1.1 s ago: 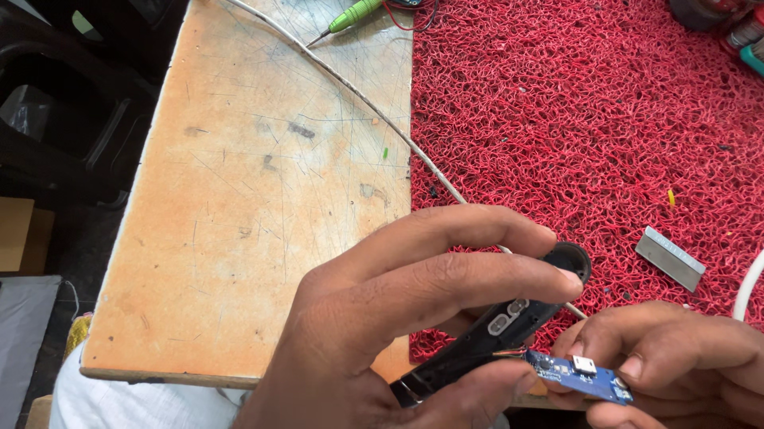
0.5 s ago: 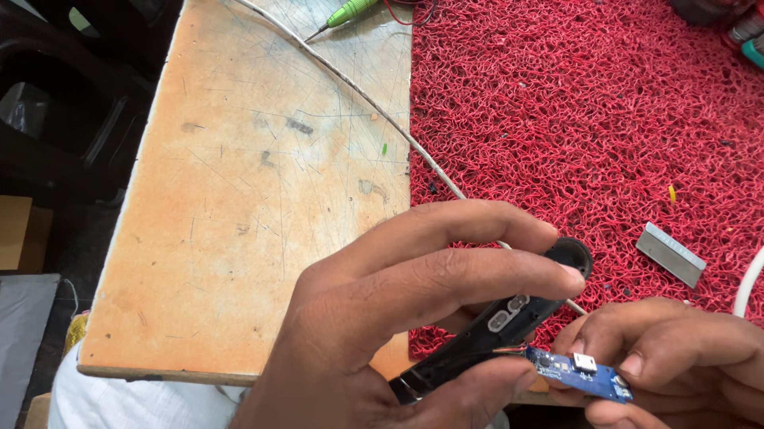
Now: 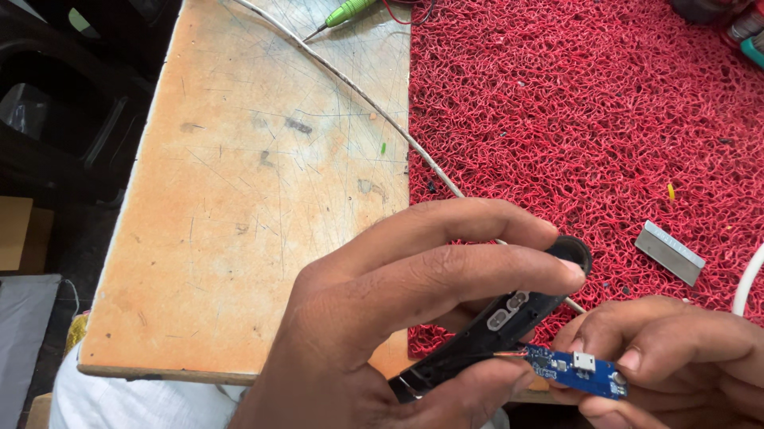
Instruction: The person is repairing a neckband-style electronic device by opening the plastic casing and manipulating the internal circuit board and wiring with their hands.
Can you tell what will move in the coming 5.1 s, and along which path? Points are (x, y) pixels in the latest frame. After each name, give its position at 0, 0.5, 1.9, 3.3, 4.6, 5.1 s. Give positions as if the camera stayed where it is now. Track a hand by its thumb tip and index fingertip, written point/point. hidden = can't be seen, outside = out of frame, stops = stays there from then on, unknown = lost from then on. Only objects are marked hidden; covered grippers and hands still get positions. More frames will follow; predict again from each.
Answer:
left hand: (536, 370)/(546, 284) (537, 362)/(553, 273) (541, 363)/(550, 273) (543, 356)/(551, 259) (538, 362)/(548, 267) (545, 366)/(552, 270)
right hand: (589, 388)/(631, 348) (596, 385)/(627, 347) (598, 375)/(626, 333) (601, 373)/(624, 331) (604, 373)/(628, 335) (600, 378)/(604, 336)

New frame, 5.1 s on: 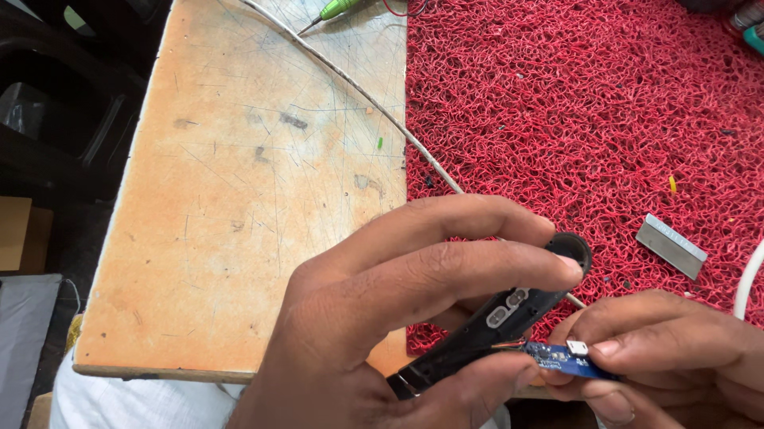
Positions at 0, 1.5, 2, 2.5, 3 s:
black plastic neckband casing: (493, 323) (498, 327) (514, 337) (270, 336) (348, 323)
small blue circuit board: (573, 361) (560, 360) (544, 369) (311, 357) (378, 343)
left hand: (543, 372)/(550, 271) (545, 394)/(548, 296) (581, 426)/(590, 348) (301, 375)/(297, 351) (367, 345)/(361, 332)
right hand: (599, 378)/(604, 336) (631, 400)/(609, 360) (638, 407)/(625, 364) outside outside

